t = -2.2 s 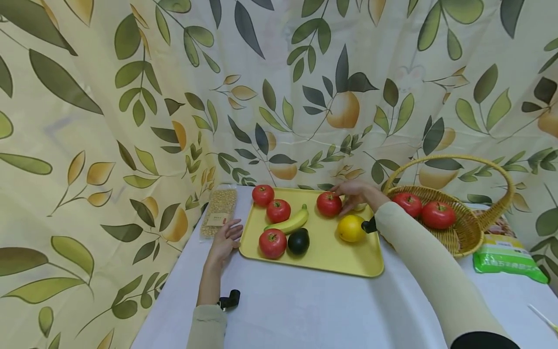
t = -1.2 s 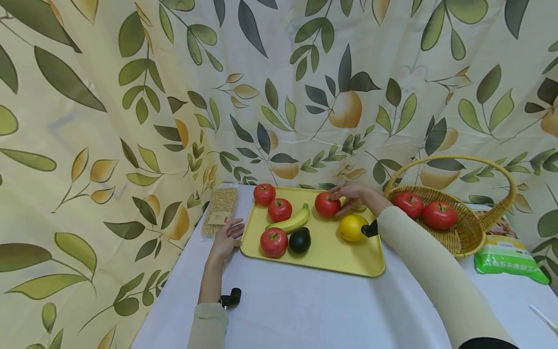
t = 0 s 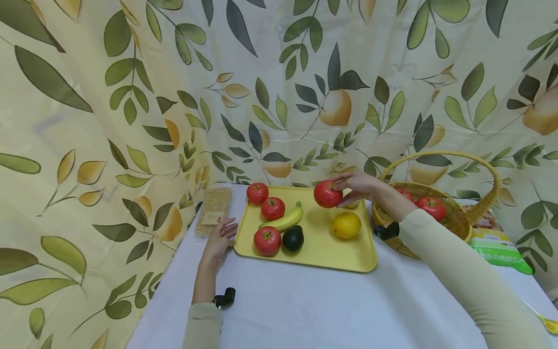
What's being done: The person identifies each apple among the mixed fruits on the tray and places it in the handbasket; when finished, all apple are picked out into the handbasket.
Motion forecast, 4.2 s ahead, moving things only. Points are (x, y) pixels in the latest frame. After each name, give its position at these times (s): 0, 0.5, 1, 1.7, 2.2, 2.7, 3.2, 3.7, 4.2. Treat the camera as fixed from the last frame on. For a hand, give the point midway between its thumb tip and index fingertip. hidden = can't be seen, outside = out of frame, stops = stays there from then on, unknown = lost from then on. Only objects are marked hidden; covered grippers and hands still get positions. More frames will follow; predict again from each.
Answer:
red apple: (328, 194) (336, 196) (356, 201) (387, 205) (402, 204) (405, 206) (401, 206) (394, 210) (393, 216)
right hand: (341, 185) (349, 186) (369, 192) (401, 196) (413, 195) (418, 199) (413, 199) (405, 202) (403, 206)

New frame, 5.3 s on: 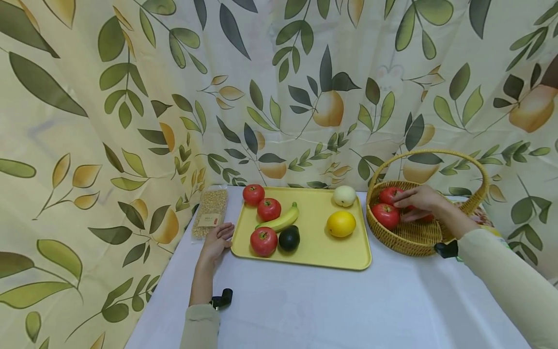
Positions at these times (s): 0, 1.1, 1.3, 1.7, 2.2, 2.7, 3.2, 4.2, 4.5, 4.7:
right hand: (403, 202) (390, 194) (385, 194) (371, 193) (358, 194) (343, 197) (328, 202) (306, 216) (299, 218) (295, 221)

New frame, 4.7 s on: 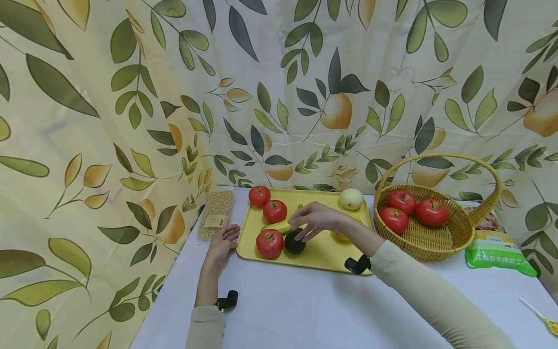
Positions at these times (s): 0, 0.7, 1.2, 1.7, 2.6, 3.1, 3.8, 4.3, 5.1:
red apple: (269, 244) (269, 244) (269, 244) (269, 244) (268, 244) (270, 240) (278, 233) (287, 229) (299, 223)
right hand: (301, 223) (290, 229) (289, 229) (284, 234) (281, 237) (285, 232) (294, 225) (302, 220) (314, 213)

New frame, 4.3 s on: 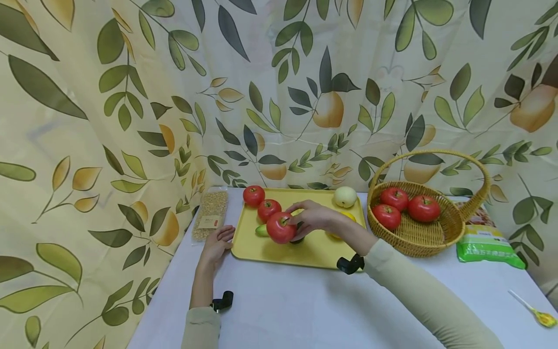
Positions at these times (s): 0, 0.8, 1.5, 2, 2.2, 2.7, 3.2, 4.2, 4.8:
red apple: (282, 228) (293, 222) (310, 215) (322, 210) (328, 209) (342, 203) (358, 200) (387, 198) (404, 200)
right hand: (296, 219) (308, 212) (325, 206) (338, 201) (343, 200) (358, 196) (374, 193) (404, 192) (422, 193)

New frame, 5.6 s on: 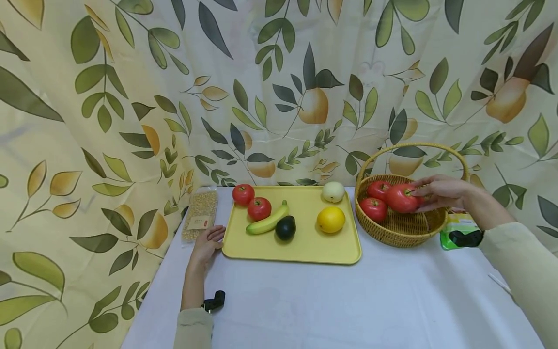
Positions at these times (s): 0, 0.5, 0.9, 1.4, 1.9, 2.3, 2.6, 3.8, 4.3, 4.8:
red apple: (403, 199) (406, 204) (405, 216) (401, 221) stops
right hand: (418, 190) (421, 197) (418, 207) (414, 213) (421, 207) (417, 193) (407, 189) (357, 185) (335, 184) (318, 186)

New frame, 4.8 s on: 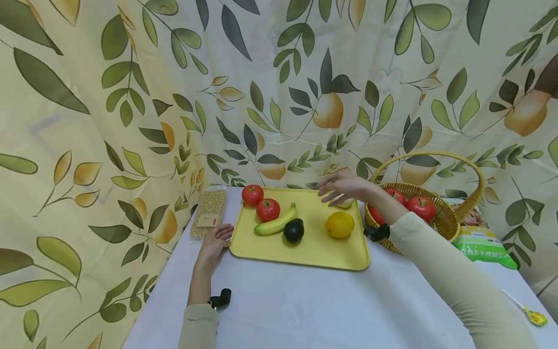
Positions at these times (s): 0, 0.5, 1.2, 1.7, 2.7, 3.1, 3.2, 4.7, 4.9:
right hand: (329, 189) (313, 192) (298, 195) (290, 197) (283, 199) (281, 202) (281, 202) (284, 199) (285, 197)

